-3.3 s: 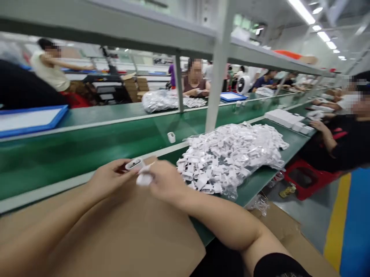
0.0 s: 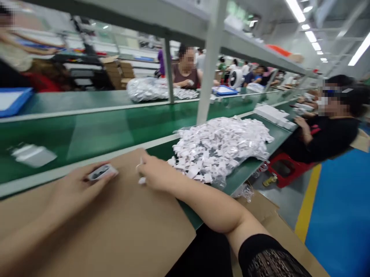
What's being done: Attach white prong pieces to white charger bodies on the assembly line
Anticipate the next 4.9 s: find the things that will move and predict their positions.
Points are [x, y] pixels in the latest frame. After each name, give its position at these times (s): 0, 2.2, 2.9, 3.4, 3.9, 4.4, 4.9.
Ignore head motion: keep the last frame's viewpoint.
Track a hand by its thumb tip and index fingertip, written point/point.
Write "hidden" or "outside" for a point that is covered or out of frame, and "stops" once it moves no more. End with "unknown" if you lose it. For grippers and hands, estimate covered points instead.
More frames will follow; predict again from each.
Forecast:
white charger body: [102, 172] hidden [160, 173] [161, 174] [155, 176] [147, 177] [152, 175]
white prong piece: [140, 171] [129, 167] [101, 189] [104, 191] [110, 188] [111, 185] [112, 185]
right hand: [141, 178]/[143, 177] [125, 175]/[123, 166] [110, 187]/[96, 185] [119, 186]/[99, 191] [121, 187]/[106, 189] [123, 184]/[106, 173] [120, 186]/[110, 185]

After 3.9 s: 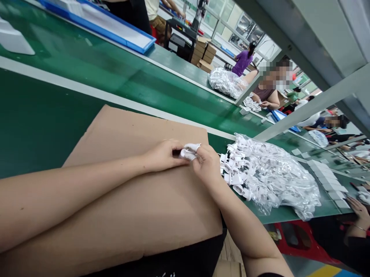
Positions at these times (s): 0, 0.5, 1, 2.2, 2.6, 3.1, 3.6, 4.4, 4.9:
white charger body: [185, 154] [202, 158] [197, 155] [212, 156] [208, 153] [193, 153] [188, 153] [194, 156] [211, 177]
white prong piece: [188, 151] [193, 150] [193, 150] [210, 142] [216, 137] [191, 151] stops
left hand: [192, 160]/[186, 157] [194, 162]/[189, 157] [192, 160]/[193, 153] [189, 157]/[198, 156] [189, 157]/[197, 157] [191, 160]/[190, 155] [190, 160]/[188, 155] [190, 158]/[189, 156] [190, 163]/[194, 146]
right hand: [194, 156]/[187, 150] [199, 155]/[196, 140] [195, 155]/[190, 149] [210, 143]/[213, 140] [214, 140]/[216, 138] [196, 153]/[191, 149] [198, 155]/[191, 155] [195, 156]/[188, 148] [194, 154]/[194, 142]

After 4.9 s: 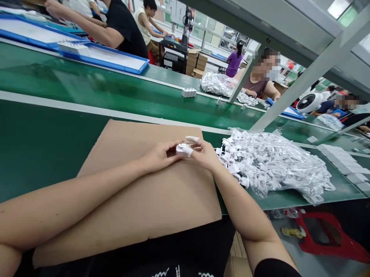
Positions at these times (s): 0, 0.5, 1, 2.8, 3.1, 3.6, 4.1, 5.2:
white charger body: [182, 150] [180, 114] [162, 97] stops
white charger body: hidden hidden [256, 127] [256, 127] [256, 127] [225, 117] [198, 146] [181, 147]
white prong piece: [183, 146] [171, 112] [157, 101] stops
white prong piece: hidden [216, 153] [219, 144] [212, 154] [207, 154] [242, 123] [209, 133] [181, 137]
left hand: [184, 156]/[187, 142] [172, 122]/[168, 112] [169, 114]/[156, 98] [200, 139]/[189, 142] [212, 125]/[211, 119] [220, 124]/[218, 117] [191, 159]/[198, 143] [188, 159]/[188, 154]
right hand: [186, 148]/[186, 138] [214, 157]/[211, 152] [213, 147]/[214, 146] [198, 158]/[196, 159] [200, 158]/[195, 155] [221, 129]/[220, 130] [201, 138]/[202, 135] [192, 148]/[188, 144]

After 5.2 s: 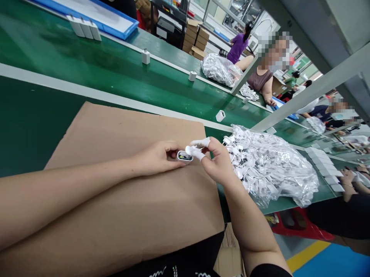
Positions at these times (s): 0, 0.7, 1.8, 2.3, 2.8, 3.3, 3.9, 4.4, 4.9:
white charger body: [184, 156] [179, 156] [170, 93] [74, 60] stops
white charger body: [220, 116] [220, 116] [220, 116] [190, 95] [203, 152] [190, 149] [181, 148] [197, 155] [188, 109]
white prong piece: [190, 149] [182, 153] [165, 85] [56, 43] stops
white prong piece: hidden hidden [242, 153] [246, 144] [254, 155] [196, 142] [182, 144] [200, 151] [186, 102]
left hand: [188, 163]/[187, 155] [188, 163]/[181, 161] [163, 99]/[151, 84] [193, 100]/[189, 99] [192, 154]/[193, 137] [192, 155]/[188, 151] [191, 155]/[187, 152] [194, 157]/[189, 152] [180, 115]/[176, 108]
right hand: [195, 151]/[190, 146] [195, 159]/[188, 161] [222, 154]/[216, 146] [222, 141]/[216, 133] [213, 141]/[210, 137] [193, 145]/[192, 141] [192, 148]/[185, 145] [187, 151]/[186, 142] [226, 147]/[220, 141]

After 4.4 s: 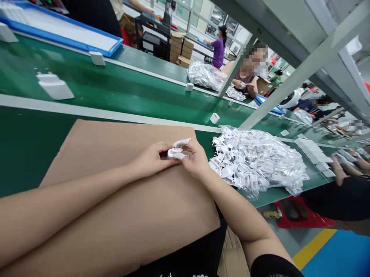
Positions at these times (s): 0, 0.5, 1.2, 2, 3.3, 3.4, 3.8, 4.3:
white charger body: [173, 154] [169, 116] [61, 100] stops
white charger body: [214, 118] [214, 118] [214, 118] [183, 151] [163, 155] [164, 156] [169, 130] [146, 101]
white prong piece: [176, 150] [168, 110] [53, 90] stops
white prong piece: hidden hidden [220, 138] [194, 144] [168, 151] [169, 152] [169, 124] [144, 94]
left hand: [182, 160]/[179, 156] [168, 122]/[163, 116] [188, 118]/[190, 105] [186, 159]/[182, 148] [176, 160]/[172, 155] [176, 160]/[173, 155] [172, 133]/[169, 128] [153, 109]/[137, 91]
right hand: [177, 155]/[174, 146] [216, 147]/[210, 142] [217, 142]/[211, 136] [190, 143]/[189, 139] [185, 152]/[178, 152] [182, 152]/[175, 150] [208, 146]/[206, 138] [215, 144]/[210, 137]

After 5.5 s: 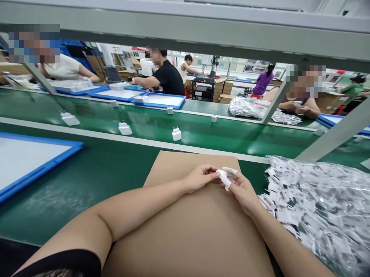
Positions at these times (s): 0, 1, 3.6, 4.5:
white charger body: hidden [268, 146] [268, 146] [239, 147]
white prong piece: [221, 175] [220, 179] [221, 181] [224, 191]
left hand: [223, 173]/[222, 173] [221, 174]/[218, 177] [218, 149]/[215, 150] [238, 152]/[234, 147]
right hand: [220, 180]/[223, 168] [214, 183]/[217, 175] [218, 182]/[218, 179] [231, 195]/[224, 190]

